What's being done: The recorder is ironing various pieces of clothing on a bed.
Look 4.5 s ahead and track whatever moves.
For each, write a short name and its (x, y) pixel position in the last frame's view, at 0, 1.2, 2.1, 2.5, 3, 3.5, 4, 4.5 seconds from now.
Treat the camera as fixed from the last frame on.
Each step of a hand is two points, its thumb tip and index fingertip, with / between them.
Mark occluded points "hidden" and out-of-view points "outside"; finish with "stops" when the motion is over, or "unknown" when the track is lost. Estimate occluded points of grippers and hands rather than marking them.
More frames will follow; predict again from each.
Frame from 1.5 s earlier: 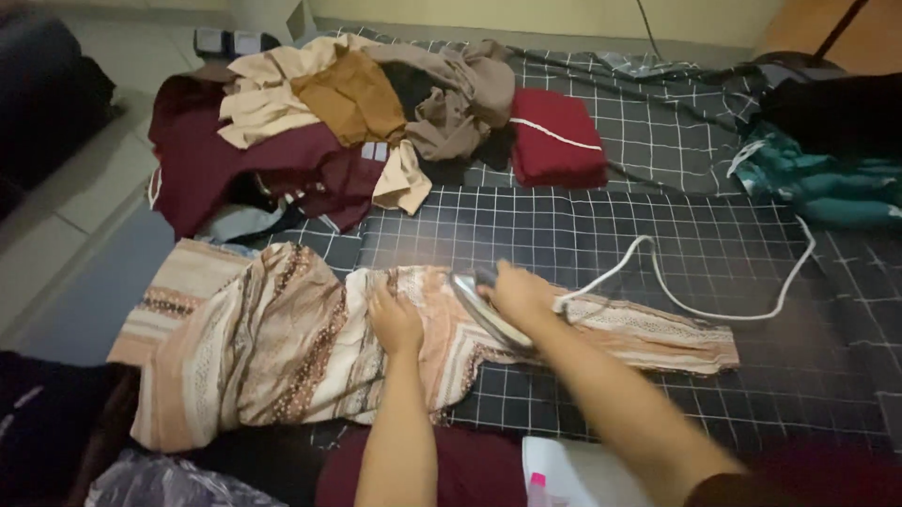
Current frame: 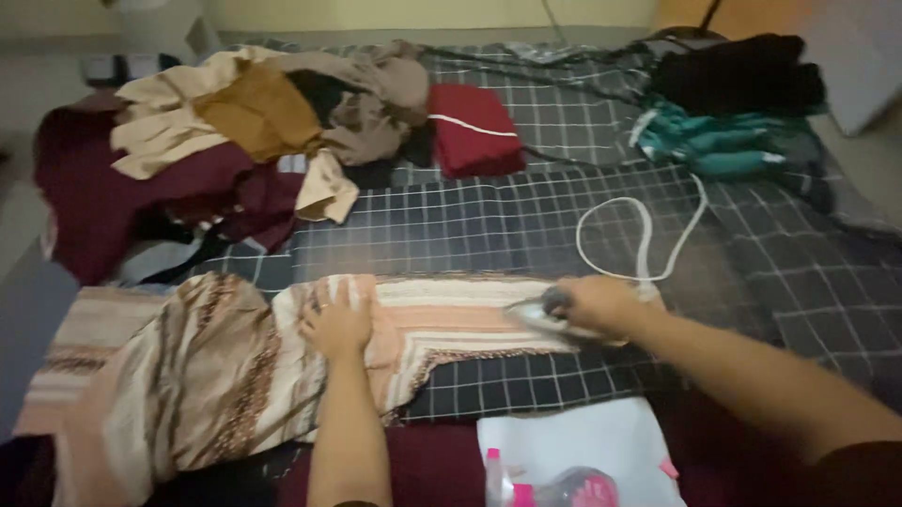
clothes iron with white cord: (561, 317) (623, 209) (619, 202) (619, 202) (603, 216) (423, 300) (574, 289) (453, 308)
beige and brown striped shirt: (289, 359) (328, 329) (373, 249) (378, 283) (369, 305) (358, 302) (366, 304) (351, 300)
left hand: (366, 296)/(345, 279) (371, 302)/(357, 272) (281, 274)/(280, 267) (314, 360)/(298, 321) (383, 360)/(385, 343) (395, 366)/(389, 362) (399, 345)/(375, 352) (405, 352)/(370, 334)
right hand: (559, 317)/(560, 306) (572, 229)/(576, 205) (630, 248)/(628, 239) (664, 310)/(651, 299) (597, 211)/(609, 197) (414, 295)/(429, 276) (566, 274)/(579, 261) (462, 303)/(466, 287)

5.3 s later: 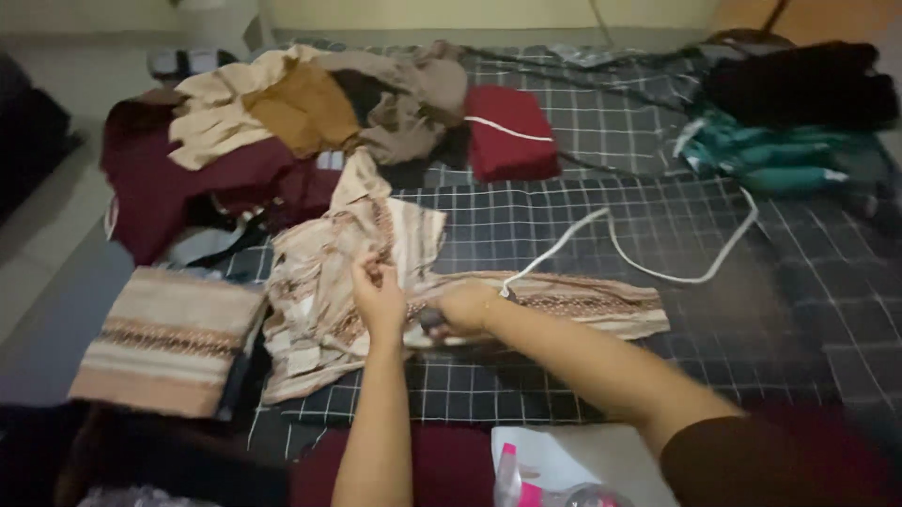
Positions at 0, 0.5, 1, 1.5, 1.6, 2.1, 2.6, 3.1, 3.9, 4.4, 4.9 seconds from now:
clothes iron with white cord: (445, 321) (632, 314) (578, 319) (720, 276) (728, 266) (742, 283) stops
beige and brown striped shirt: (364, 289) (395, 281) (395, 281) (395, 281) (403, 276) (425, 377) (418, 263) (469, 278) (503, 28) (500, 286) (497, 304)
left hand: (398, 271)/(384, 259) (516, 338)/(478, 278) (505, 325)/(474, 278) (515, 344)/(503, 299) (518, 347)/(515, 323) (572, 496)/(567, 491) (401, 107)/(398, 88) (180, 122)/(130, 38) outside unknown
right hand: (438, 331)/(432, 307) (619, 316)/(620, 293) (578, 321)/(577, 306) (713, 243)/(744, 246) (717, 236)/(753, 230) (434, 317)/(446, 284) (482, 378)/(469, 363) (898, 196)/(883, 171) outside (686, 353)/(670, 346) (568, 260)/(582, 238)

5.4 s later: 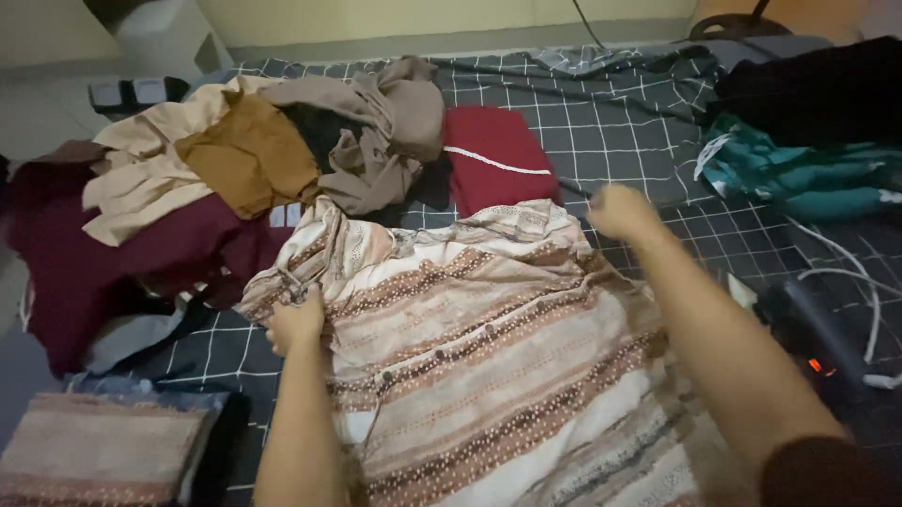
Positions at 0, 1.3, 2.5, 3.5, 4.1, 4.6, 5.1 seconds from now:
beige and brown striped shirt: (479, 366) (473, 325) (489, 365) (475, 366) (487, 359) (479, 355) (493, 358)
left hand: (320, 290)/(279, 302) (377, 473)/(308, 425) (328, 472)/(293, 454) (336, 447)/(291, 419) (411, 506)/(375, 488) (345, 499)/(318, 450) outside
right hand: (588, 222)/(599, 209) (643, 430)/(668, 428) outside (676, 461)/(670, 452) outside (671, 429)/(692, 429) (736, 489)/(751, 449)

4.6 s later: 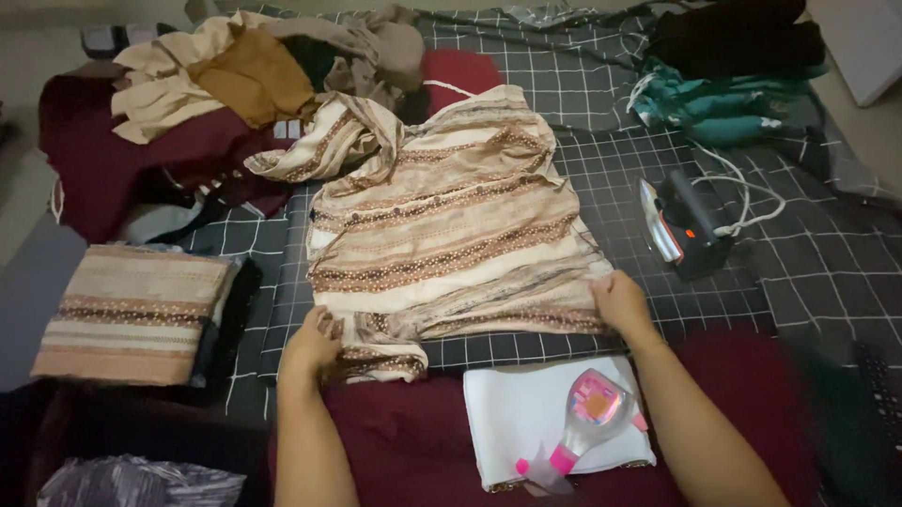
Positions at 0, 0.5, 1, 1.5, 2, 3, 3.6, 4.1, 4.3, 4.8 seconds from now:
clothes iron with white cord: (684, 225) (684, 225) (667, 231) (358, 262) (445, 285) (343, 295) (557, 275) (378, 318) (403, 328) (550, 315)
beige and brown striped shirt: (444, 232) (454, 243) (453, 253) (457, 226) (444, 233) (443, 233) (441, 252) (446, 237) (440, 241) (432, 243)
left hand: (339, 340)/(317, 308) (325, 385)/(298, 387) (334, 315)/(310, 336) (328, 326)/(305, 334) (319, 329)/(305, 342) (319, 342)/(303, 348) (312, 347)/(296, 347) (308, 343)/(290, 348) (308, 347)/(288, 350) (381, 308)/(356, 291)
right hand: (586, 286)/(602, 287) (624, 317)/(639, 294) (658, 224)/(676, 208) (344, 260)/(353, 243) (424, 277)/(431, 264) (324, 294)/(336, 281) (544, 257)/(547, 246) (385, 327)/(393, 315) (392, 331)/(401, 319) (558, 314)/(550, 291)

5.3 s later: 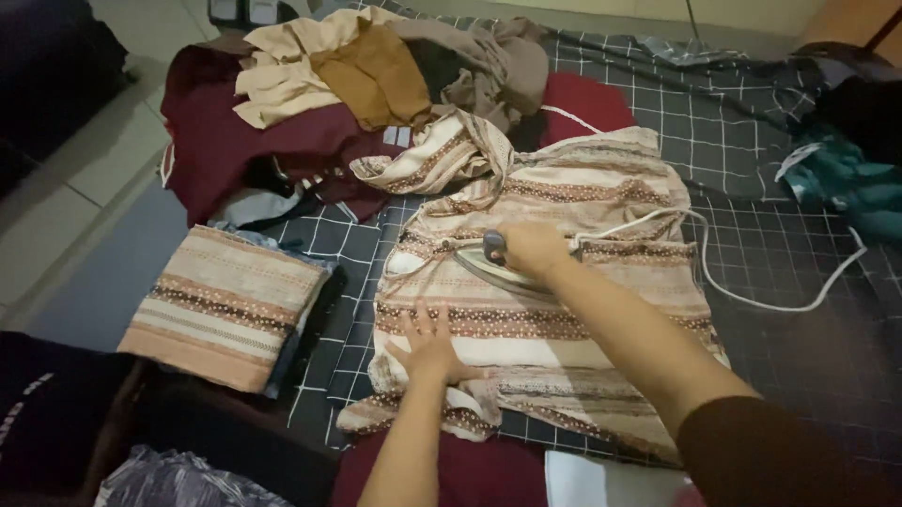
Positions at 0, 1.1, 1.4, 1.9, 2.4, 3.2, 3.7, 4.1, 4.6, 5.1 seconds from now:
clothes iron with white cord: (502, 263) (422, 303) (547, 309) (522, 267) (597, 292) (640, 282) (720, 283) (560, 374) (717, 362) (842, 346)
left hand: (488, 378)/(438, 298) (356, 274)/(342, 261) (473, 292)/(452, 268) (507, 321)/(475, 274) (506, 320)/(463, 270) (504, 323)/(465, 272) (491, 315)/(463, 275) (424, 292)/(404, 268) (431, 301)/(405, 272) (425, 372)/(399, 329)
right hand: (496, 259)/(503, 249) (404, 297)/(420, 284) (537, 293)/(538, 284) (513, 246)/(530, 244) (591, 261)/(609, 257) (639, 254)/(658, 250) (723, 252)/(748, 251) (550, 376)/(549, 353) (713, 368)/(717, 355) (684, 360)/(717, 346)

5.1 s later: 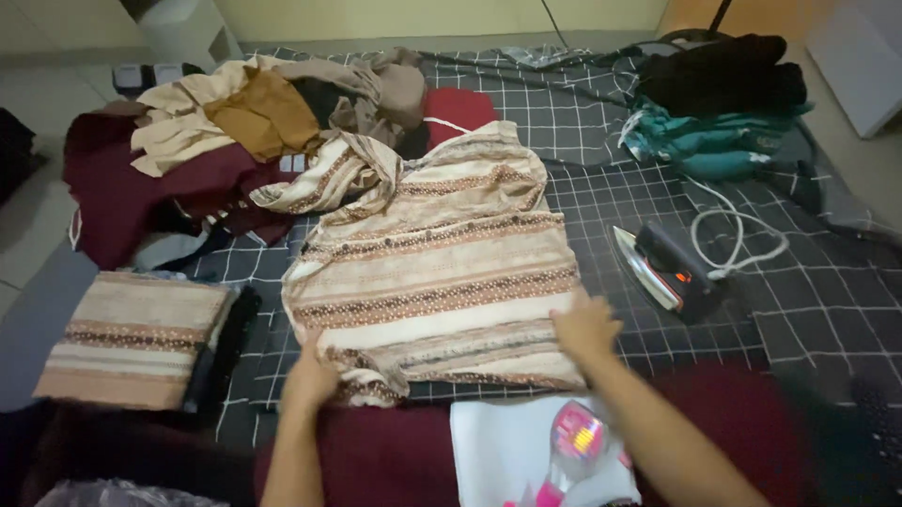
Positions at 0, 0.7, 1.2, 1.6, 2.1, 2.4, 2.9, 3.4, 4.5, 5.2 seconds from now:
clothes iron with white cord: (665, 270) (652, 271) (526, 245) (375, 252) (368, 280) (357, 288) (349, 296) (472, 274) (572, 235) (521, 218)
beige and brown striped shirt: (430, 268) (480, 337) (489, 326) (478, 313) (475, 318) (477, 318) (489, 317) (470, 315) stops
left hand: (335, 364)/(309, 332) (348, 382)/(333, 337) (357, 283)/(332, 266) (329, 297)/(304, 284) (310, 308)/(308, 313) (313, 308)/(308, 314) (310, 305)/(298, 311) (386, 302)/(353, 272) (370, 294)/(335, 270) (361, 286)/(318, 270)
right hand: (558, 309)/(584, 293) (625, 276)/(647, 252) (517, 230)/(521, 212) (358, 240)/(373, 229) (349, 269)/(364, 259) (344, 278)/(352, 270) (334, 293)/(343, 277) (469, 273)/(466, 267) (554, 215)/(570, 208) (505, 199)/(510, 192)

